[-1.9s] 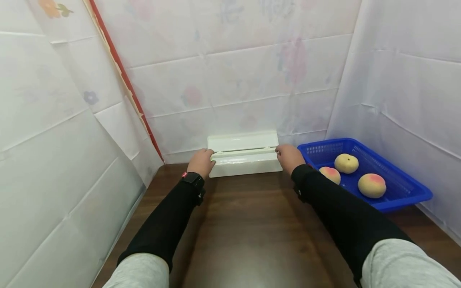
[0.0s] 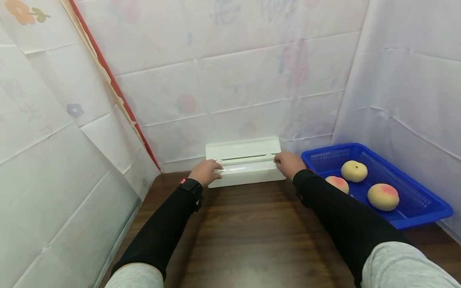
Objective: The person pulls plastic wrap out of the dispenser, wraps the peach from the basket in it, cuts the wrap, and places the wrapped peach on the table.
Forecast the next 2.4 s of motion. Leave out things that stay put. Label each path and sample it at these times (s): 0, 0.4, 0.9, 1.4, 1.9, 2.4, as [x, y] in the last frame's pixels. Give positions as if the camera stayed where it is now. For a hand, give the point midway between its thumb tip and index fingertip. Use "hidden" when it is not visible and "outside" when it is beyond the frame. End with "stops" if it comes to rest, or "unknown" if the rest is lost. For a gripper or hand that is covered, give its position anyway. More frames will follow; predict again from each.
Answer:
clear plastic wrap sheet: [247, 169] [247, 168] [247, 166] [246, 162] stops
left hand: [216, 175] [213, 171] [213, 167] [213, 161] [212, 158] [210, 156]
right hand: [269, 164] [268, 160] [267, 158] [267, 153] [269, 150] [270, 148]

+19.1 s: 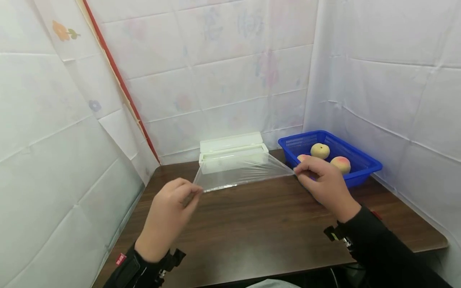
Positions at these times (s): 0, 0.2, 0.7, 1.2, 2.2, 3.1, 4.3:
clear plastic wrap sheet: [241, 170] [240, 181] [244, 202] [244, 210] stops
left hand: [194, 194] [197, 213] [209, 252] [211, 261] [208, 269] [207, 275] [201, 286]
right hand: [291, 174] [293, 191] [293, 229] [288, 242] [292, 251] [292, 253] [292, 261]

